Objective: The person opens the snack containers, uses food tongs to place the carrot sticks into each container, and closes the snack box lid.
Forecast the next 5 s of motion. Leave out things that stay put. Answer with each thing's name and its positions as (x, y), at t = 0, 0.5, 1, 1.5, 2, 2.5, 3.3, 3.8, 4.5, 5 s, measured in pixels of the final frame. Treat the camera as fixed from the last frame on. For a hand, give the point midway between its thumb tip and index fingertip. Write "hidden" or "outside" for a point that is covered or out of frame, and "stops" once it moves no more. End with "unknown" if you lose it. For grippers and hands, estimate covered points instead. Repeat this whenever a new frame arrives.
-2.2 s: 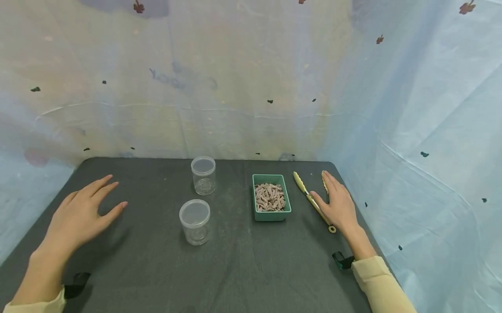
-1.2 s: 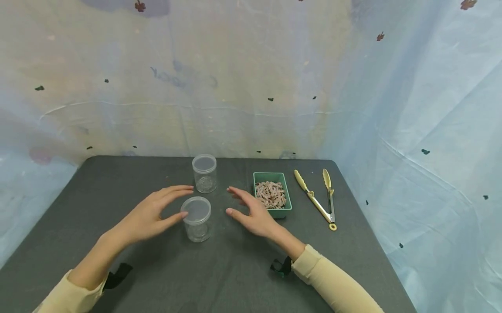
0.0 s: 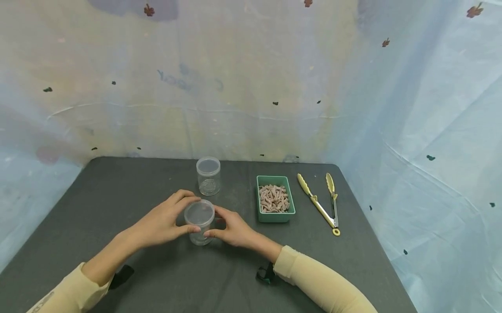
round translucent plastic lid: (199, 214) (200, 213) (200, 213) (199, 213) (200, 213) (199, 212) (199, 212) (192, 203) (157, 207) (152, 218)
left hand: (196, 215) (195, 216) (197, 213) (198, 215) (199, 215) (201, 215) (200, 215) (192, 205) (156, 209) (150, 220)

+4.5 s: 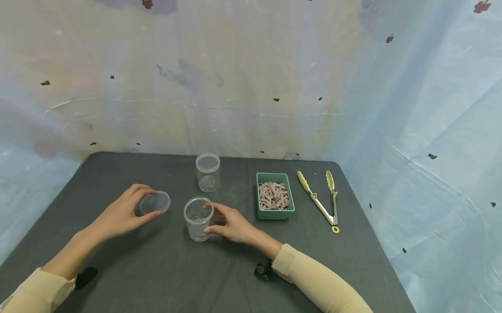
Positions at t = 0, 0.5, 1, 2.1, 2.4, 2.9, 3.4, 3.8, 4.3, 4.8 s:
round translucent plastic lid: (155, 203) (150, 214) stops
yellow-tipped metal food tongs: (325, 202) (325, 202) (325, 202) (325, 202) (324, 199) (325, 199) (327, 195) (327, 191) (320, 188) (307, 188)
left hand: (155, 205) (149, 216) (154, 212) (188, 215) (191, 214) (192, 213) stops
right hand: (201, 219) (201, 219) (204, 216) (323, 190) (322, 194) (324, 194) (328, 191) (323, 191) (317, 191) (307, 190)

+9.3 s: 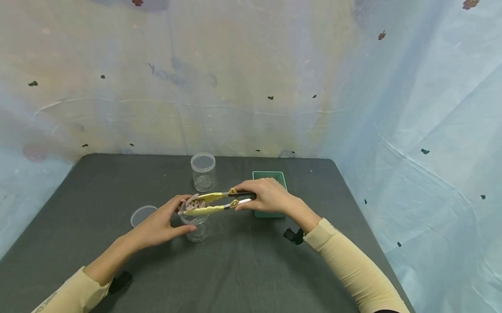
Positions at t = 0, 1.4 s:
yellow-tipped metal food tongs: (232, 199) (268, 183)
bunch of pinkish-brown snack sticks: (193, 204) (198, 231)
right hand: (231, 203) (269, 187)

